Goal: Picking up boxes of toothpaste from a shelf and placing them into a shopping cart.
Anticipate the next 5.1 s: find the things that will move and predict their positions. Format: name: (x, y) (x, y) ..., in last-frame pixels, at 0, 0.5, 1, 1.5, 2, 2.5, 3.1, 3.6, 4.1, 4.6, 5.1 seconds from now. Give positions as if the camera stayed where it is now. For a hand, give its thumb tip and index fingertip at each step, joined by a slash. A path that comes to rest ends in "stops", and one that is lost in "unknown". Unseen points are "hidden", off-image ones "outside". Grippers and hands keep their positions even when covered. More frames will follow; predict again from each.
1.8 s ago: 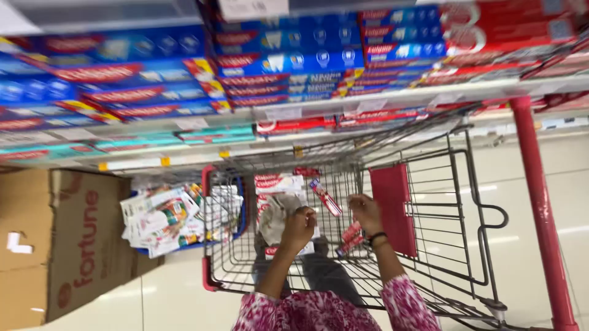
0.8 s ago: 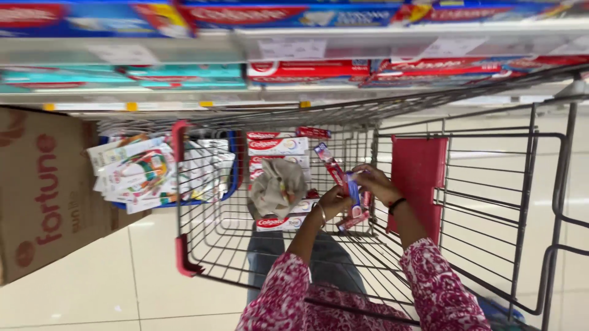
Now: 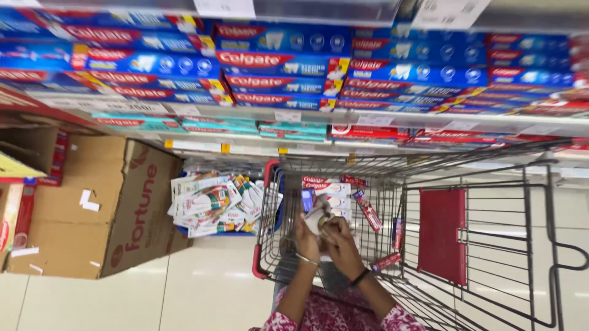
grey cleaning cloth: (318, 219) (334, 224) (337, 244) (347, 236) (354, 231) (352, 245) (331, 251) (352, 241) (340, 197) (337, 195) (336, 212)
small red and blue toothpaste box: (308, 204) (334, 200) (332, 223) (341, 235) (346, 237) (348, 233) (317, 209) (339, 236) (318, 217) (327, 212) (355, 215)
left hand: (303, 217)/(311, 209) (315, 210)/(329, 198) (338, 216)/(334, 199) (336, 213)/(339, 200) (339, 221)/(347, 216) (347, 223)/(344, 199) (315, 207)/(328, 203) (337, 226)/(342, 212) (318, 216)/(314, 202) (324, 227)/(318, 211) (330, 216)/(321, 200)
right hand: (330, 239)/(323, 226) (334, 231)/(333, 218) (344, 222)/(355, 204) (362, 208)/(365, 198) (362, 215)/(366, 202) (363, 221)/(361, 226) (330, 249)/(339, 227) (363, 222)/(365, 208) (345, 208)/(345, 188) (345, 209)/(338, 203) (375, 206)/(367, 195)

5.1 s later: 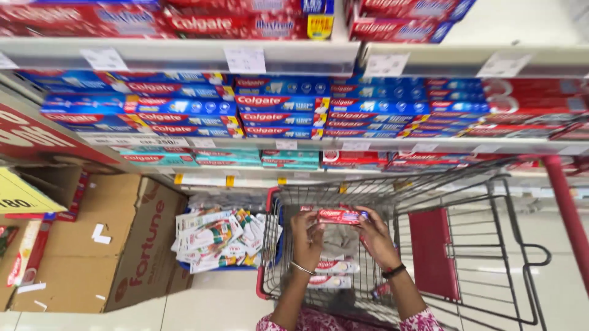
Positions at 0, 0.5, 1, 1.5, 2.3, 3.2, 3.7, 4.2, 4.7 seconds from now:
small red and blue toothpaste box: (341, 217) (400, 129) outside outside hidden hidden hidden hidden hidden
small red and blue toothpaste box: (396, 256) (396, 256) (396, 256) (396, 256) (396, 256) (396, 294) (345, 260) (309, 250) (334, 257)
left hand: (323, 225)/(314, 213) (358, 144)/(352, 123) outside outside (373, 220)/(375, 217) (371, 295)/(368, 292) (350, 253)/(348, 252) (307, 240)/(308, 240) (327, 242)/(322, 227)
right hand: (361, 217)/(354, 209) (432, 140)/(453, 121) outside outside (411, 212)/(410, 205) (396, 279)/(393, 269) (364, 241)/(361, 236) (340, 253)/(335, 243) (342, 247)/(341, 240)

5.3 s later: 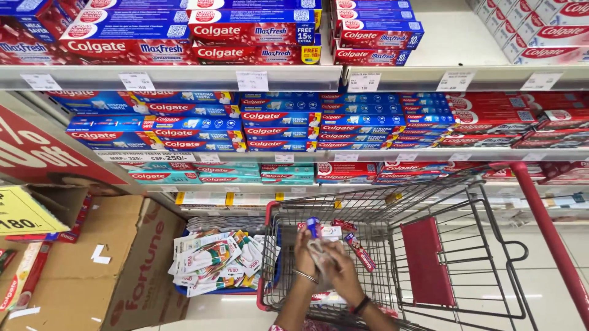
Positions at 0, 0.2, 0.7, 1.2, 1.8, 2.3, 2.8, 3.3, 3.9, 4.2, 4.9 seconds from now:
grey cleaning cloth: (321, 262) (330, 251) (345, 243) (339, 238) (327, 260) (326, 251) (323, 257) (335, 256) (323, 241) (326, 240) (317, 225)
small red and blue toothpaste box: (315, 234) (337, 254) (338, 241) (328, 234) (325, 228) (320, 228) (313, 227) (321, 247) (303, 247) (306, 241) (322, 190)
left hand: (307, 231)/(309, 226) (331, 241)/(333, 233) (343, 234)/(333, 221) (321, 225)/(323, 215) (319, 227)/(320, 221) (316, 223)/(315, 213) (307, 225)/(306, 215) (318, 235)/(322, 228) (300, 245)/(303, 237) (299, 243)/(299, 241) (305, 197)/(297, 184)
right hand: (321, 259)/(317, 246) (346, 231)/(349, 216) (351, 233)/(346, 230) (345, 235)/(342, 231) (329, 251)/(324, 244) (329, 251)/(325, 246) (326, 254)/(321, 246) (348, 230)/(343, 224) (326, 241)/(321, 232) (323, 261)/(317, 244) (344, 195)/(347, 185)

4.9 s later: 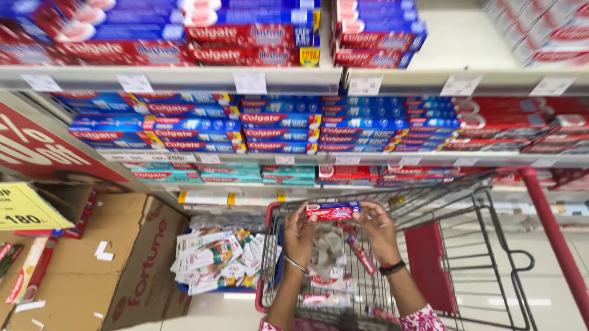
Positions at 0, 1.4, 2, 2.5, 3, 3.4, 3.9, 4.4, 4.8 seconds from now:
grey cleaning cloth: (328, 248) (328, 248) (328, 248) (328, 248) (328, 248) (328, 248) (310, 227) (294, 249) (298, 259)
small red and blue toothpaste box: (333, 211) (379, 10) stops
small red and blue toothpaste box: (384, 315) (384, 315) (384, 315) (384, 315) (365, 323) (361, 295) (310, 255) (301, 253) (305, 250)
left hand: (315, 218)/(306, 203) (352, 27)/(341, 0) (380, 133)/(378, 125) (349, 283)/(352, 282) (355, 325)/(357, 321) (357, 300)/(351, 298) (306, 259)/(313, 262) (297, 260)/(306, 250) (312, 254)/(316, 251)
right hand: (355, 215)/(358, 204) (408, 23)/(417, 8) (427, 131)/(426, 125) (372, 290)/(373, 289) outside (366, 307)/(363, 303) (325, 271)/(322, 254) (317, 298)/(308, 280) (324, 271)/(322, 254)

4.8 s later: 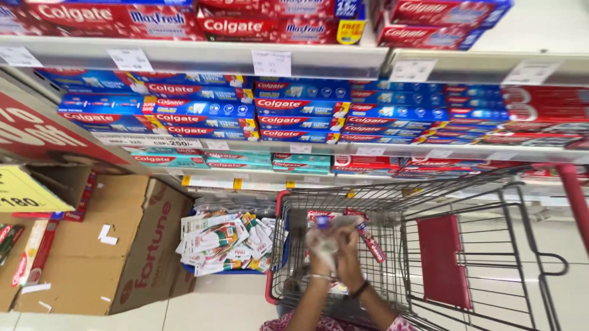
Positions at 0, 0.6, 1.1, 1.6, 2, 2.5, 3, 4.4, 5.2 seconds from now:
grey cleaning cloth: (329, 241) (354, 259) (357, 261) (357, 265) (371, 248) (357, 237) (353, 260) (366, 232) (342, 216)
small red and blue toothpaste box: (322, 226) (355, 253) (344, 227) (351, 230) (359, 256) (355, 253) (333, 219) (351, 234) (309, 223)
left hand: (324, 229)/(328, 226) (348, 239)/(344, 226) (343, 229)/(338, 212) (352, 231)/(347, 211) (357, 239)/(359, 222) (348, 231)/(344, 214) (328, 221)/(323, 206) (352, 245)/(346, 220) (303, 222)/(296, 218)
right hand: (338, 248)/(336, 231) (358, 245)/(365, 224) (356, 241)/(354, 226) (364, 236)/(350, 232) (370, 224)/(365, 217) (363, 225)/(353, 220) (347, 259)/(351, 242) (360, 226)/(366, 209) (333, 232)/(327, 222)

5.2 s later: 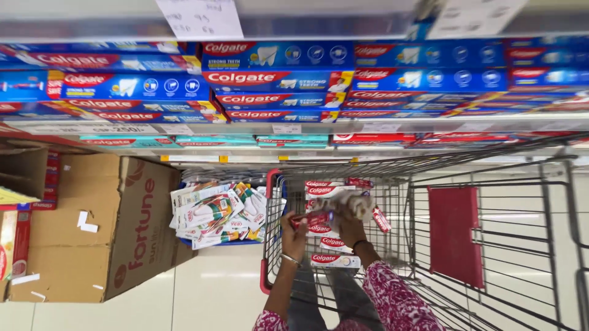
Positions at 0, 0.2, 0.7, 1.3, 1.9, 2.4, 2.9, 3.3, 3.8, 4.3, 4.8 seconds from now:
grey cleaning cloth: (348, 204) (354, 205) (345, 227) stops
small red and blue toothpaste box: (312, 220) (316, 208) (342, 210) (514, 84) outside outside outside hidden hidden hidden hidden
small red and blue toothpaste box: hidden hidden hidden hidden hidden hidden hidden hidden hidden (361, 260) (331, 252)
left hand: (305, 220)/(297, 213) (313, 216)/(306, 208) (331, 220)/(315, 206) (508, 186)/(509, 131) outside outside (440, 201)/(448, 188) (361, 241)/(363, 240) (353, 262)/(352, 258) (360, 262)/(356, 253) (329, 240)/(324, 231)
right hand: (338, 222)/(332, 211) (345, 220)/(336, 211) (371, 214)/(370, 204) outside outside outside (490, 161)/(489, 144) (387, 238)/(386, 235) (352, 257)/(355, 259) (363, 255)/(366, 261) (354, 247)/(347, 227)

